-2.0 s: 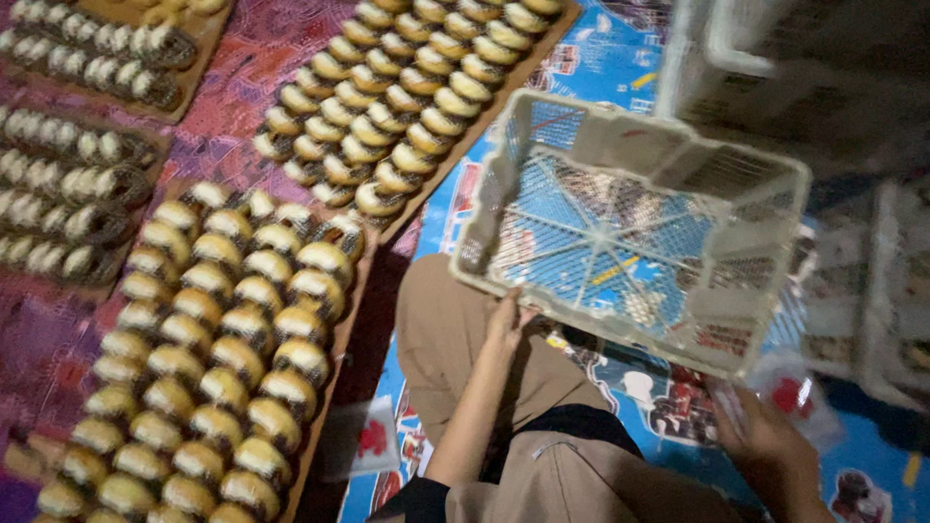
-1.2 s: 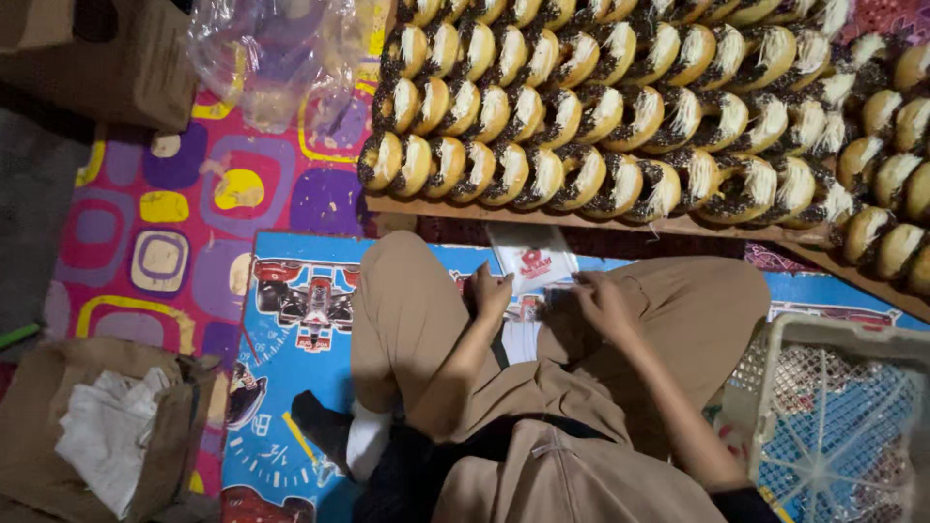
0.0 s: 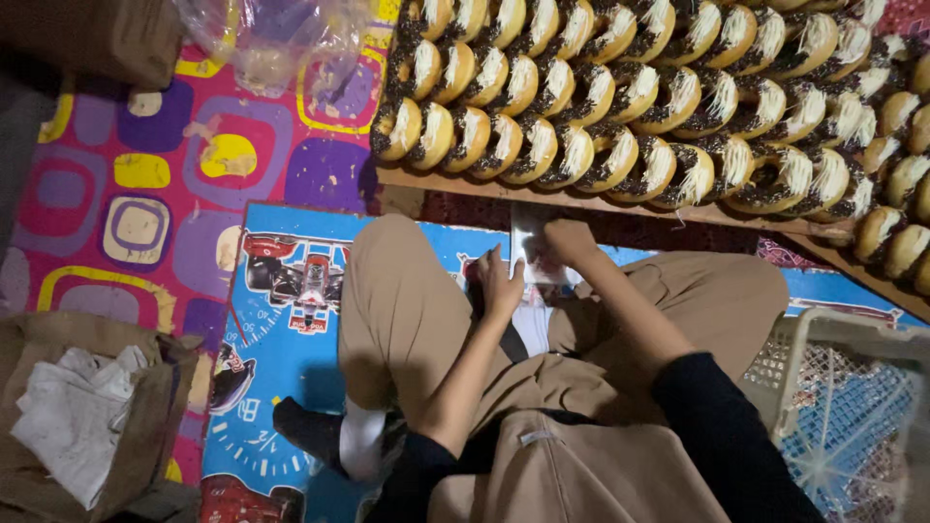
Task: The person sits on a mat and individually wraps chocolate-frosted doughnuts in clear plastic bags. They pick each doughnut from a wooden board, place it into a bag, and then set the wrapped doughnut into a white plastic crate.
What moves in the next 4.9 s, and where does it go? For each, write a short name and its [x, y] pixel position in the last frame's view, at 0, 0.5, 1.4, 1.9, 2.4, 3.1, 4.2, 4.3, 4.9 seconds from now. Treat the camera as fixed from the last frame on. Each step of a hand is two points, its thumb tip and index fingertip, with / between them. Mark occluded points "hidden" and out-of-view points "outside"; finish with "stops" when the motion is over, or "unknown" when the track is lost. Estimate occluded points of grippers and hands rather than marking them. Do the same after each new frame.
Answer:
chocolate-frosted doughnut: [395, 129] [395, 129] [413, 203] [466, 222] [574, 347] [489, 265] [456, 256] [472, 241] [472, 237]
clear plastic bag with red logo: [538, 250] [591, 251] [329, 227] [449, 217] [576, 344] [487, 259] [454, 258] [471, 241] [472, 238]
left hand: [526, 257]/[500, 237] [594, 317]/[604, 301] [291, 238]/[317, 202] [428, 226]/[465, 180] [553, 289]/[560, 287] [467, 280]/[459, 243] [434, 252]/[424, 262] [449, 233]/[439, 236] [510, 243]/[488, 225]
right hand: [550, 252]/[554, 245] [574, 278]/[568, 239] [396, 229]/[419, 143] [482, 276]/[514, 210] [565, 278]/[563, 253] [601, 288]/[612, 252] [532, 262]/[533, 244] [549, 250]/[548, 231] [553, 257]/[557, 256]

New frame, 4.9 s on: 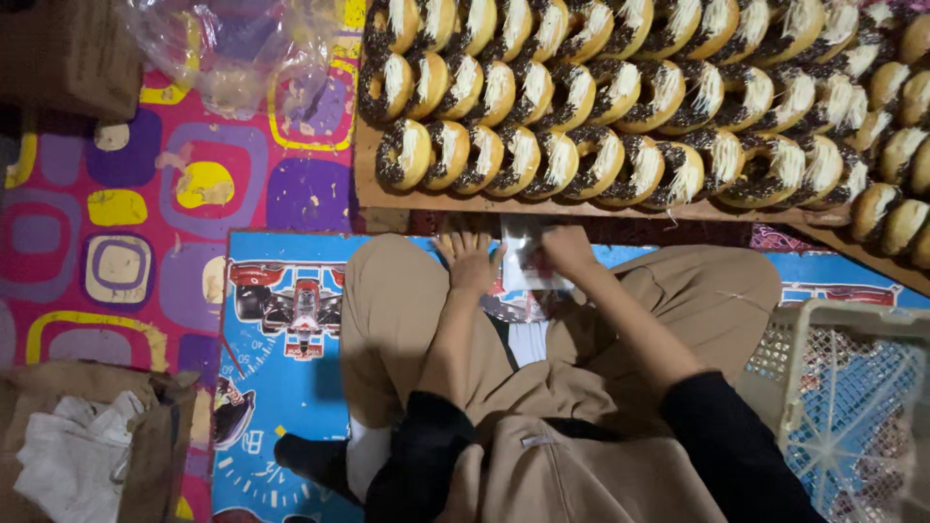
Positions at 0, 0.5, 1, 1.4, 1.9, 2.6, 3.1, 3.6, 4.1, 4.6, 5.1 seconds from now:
chocolate-frosted doughnut: [403, 154] [403, 154] [404, 170] [427, 275] [454, 243] [543, 368] [464, 284] [452, 337] [415, 285] [469, 247] [466, 240]
clear plastic bag with red logo: [529, 256] [554, 260] [336, 260] [382, 266] [444, 241] [542, 361] [458, 283] [453, 337] [417, 289] [469, 250] [466, 242]
clear plastic bag with red logo: hidden hidden hidden hidden hidden [540, 259] [540, 259] [540, 259] [540, 259] [530, 267] [562, 285]
left hand: [505, 248]/[481, 230] [556, 323]/[558, 288] [295, 267]/[308, 264] [345, 264]/[353, 239] [442, 245]/[476, 206] [513, 343]/[508, 341] [454, 327]/[407, 279] [403, 282]/[416, 293] [398, 300]/[394, 310] [463, 251]/[444, 234] [572, 272]/[575, 268]
right hand: [549, 259]/[553, 258] [541, 289]/[540, 239] [404, 200]/[401, 124] [416, 316]/[444, 226] [494, 299]/[491, 267] [545, 347]/[519, 321] [505, 340]/[516, 269] [474, 269]/[465, 263] [470, 281]/[480, 287] [543, 257]/[538, 226] [568, 291]/[559, 273]

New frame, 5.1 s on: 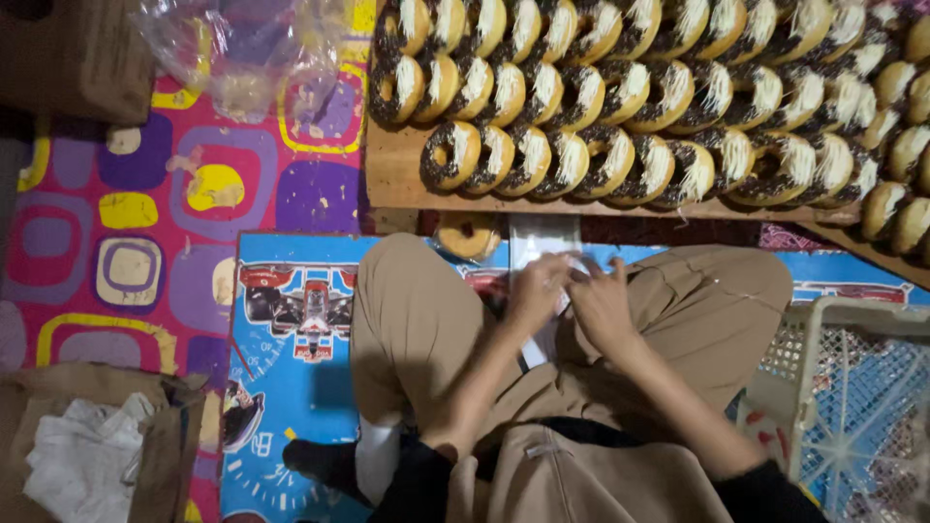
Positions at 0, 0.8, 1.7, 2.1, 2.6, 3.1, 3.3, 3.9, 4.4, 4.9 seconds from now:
chocolate-frosted doughnut: [450, 155] [443, 161] [469, 244] [573, 351] [472, 321] [473, 336] [469, 334] [438, 263] [477, 243] [478, 243]
clear plastic bag with red logo: [564, 279] [347, 249] [458, 252] [597, 368] [480, 329] [473, 338] [469, 335] [438, 265] [477, 245] [480, 246]
left hand: [575, 269]/[577, 266] [312, 254]/[336, 225] [451, 246]/[478, 208] [544, 311]/[548, 310] [444, 305]/[451, 290] [426, 300]/[425, 288] [414, 279]/[424, 285] [410, 267]/[406, 272] [488, 253]/[452, 226] [496, 259]/[486, 219]
right hand: [571, 289]/[562, 271] [448, 195]/[444, 118] [495, 303]/[495, 290] [558, 306]/[556, 277] [654, 254]/[662, 224] [468, 314]/[468, 261] [482, 265]/[474, 270] [519, 266]/[524, 265] [544, 249]/[542, 236] [548, 256]/[545, 241]

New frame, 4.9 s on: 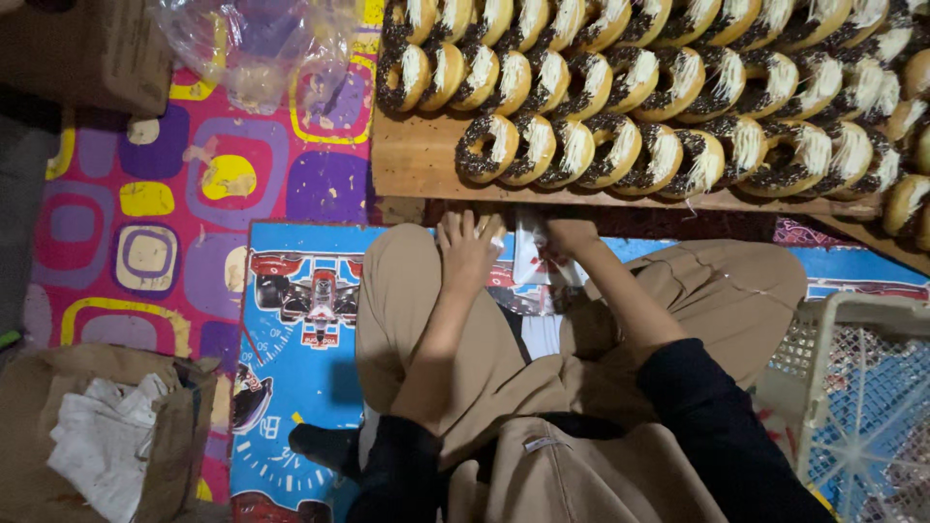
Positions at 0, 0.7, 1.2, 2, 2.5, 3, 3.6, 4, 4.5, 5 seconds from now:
chocolate-frosted doughnut: [487, 148] [487, 148] [487, 148] [488, 159] [474, 248] [470, 226] [554, 350] [486, 312] [472, 299] [433, 270]
clear plastic bag with red logo: [541, 253] [546, 253] [536, 248] [372, 250] [423, 237] [458, 225] [552, 347] [486, 307] [465, 296] [432, 268]
left hand: [504, 249]/[495, 208] [525, 290]/[520, 275] [547, 256]/[533, 243] [347, 240]/[365, 221] [388, 238]/[413, 194] [444, 231]/[465, 187] [530, 313]/[531, 311] [476, 301]/[485, 296] [429, 284]/[415, 265] [405, 275]/[401, 283]
right hand: [558, 248]/[555, 233] [563, 252]/[564, 239] [564, 278]/[558, 268] [491, 202]/[504, 123] [471, 285]/[513, 207] [499, 284]/[507, 254] [550, 315]/[528, 287] [591, 278]/[587, 239] [469, 297]/[471, 255] [479, 262]/[476, 278]

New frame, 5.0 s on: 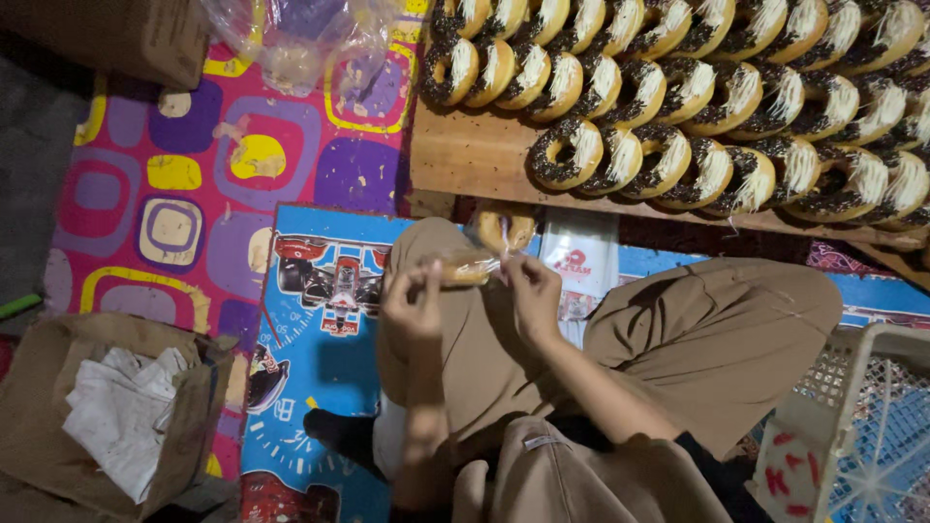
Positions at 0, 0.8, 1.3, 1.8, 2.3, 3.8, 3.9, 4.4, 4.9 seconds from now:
chocolate-frosted doughnut: [504, 227] [483, 288] [467, 336] [567, 349] [887, 397] [873, 390] stops
chocolate-frosted doughnut: [462, 269] [503, 238] [466, 310] [567, 322] [852, 390] [901, 393] stops
clear plastic bag with red logo: [504, 228] [483, 289] [467, 337] [567, 350] [887, 397] [872, 392] stops
clear plastic bag with red logo: [465, 269] [500, 241] [466, 309] [569, 322] [852, 390] [900, 395] stops
clear plastic bag with red logo: [578, 253] [578, 253] [578, 253] [578, 253] [578, 253] hidden hidden [607, 269] [598, 269]
left hand: [436, 273]/[431, 281] [511, 216]/[506, 225] [464, 343]/[426, 296] [554, 379]/[560, 343] [557, 351]/[575, 344] [600, 277]/[590, 264] [605, 273]/[597, 262] [586, 264]/[586, 263] [568, 298]/[560, 241]
right hand: [510, 265]/[505, 280] [512, 235]/[535, 232] [483, 402]/[459, 333] [560, 418]/[566, 342] [837, 393]/[928, 390] [545, 258]/[544, 255] [544, 260]/[543, 259] [577, 282]/[583, 280] [592, 298]/[599, 249]

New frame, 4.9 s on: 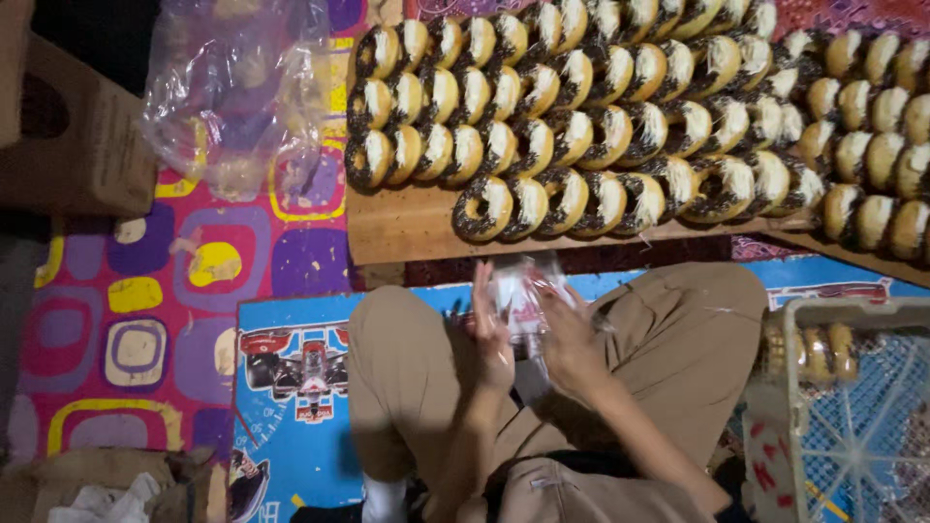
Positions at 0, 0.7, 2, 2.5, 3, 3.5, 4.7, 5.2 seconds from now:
chocolate-frosted doughnut: [482, 208] [469, 214] [498, 298] [492, 284] [567, 371] [487, 334] [470, 349] [432, 345]
clear plastic bag with red logo: [526, 295] [407, 269] [468, 287] [483, 277] [564, 365] [482, 328] [468, 345] [434, 346]
left hand: [503, 326]/[487, 277] [366, 268]/[381, 259] [471, 312]/[452, 227] [497, 302]/[513, 233] [540, 341]/[541, 342] [463, 357]/[468, 317] [410, 305]/[419, 317] [398, 372]/[395, 371]
right hand: [531, 322]/[525, 278] [470, 248]/[483, 176] [523, 327]/[557, 255] [529, 347]/[537, 317] [547, 324]/[540, 302] [642, 287]/[652, 272] [485, 274]/[480, 292] [478, 343]/[479, 347]

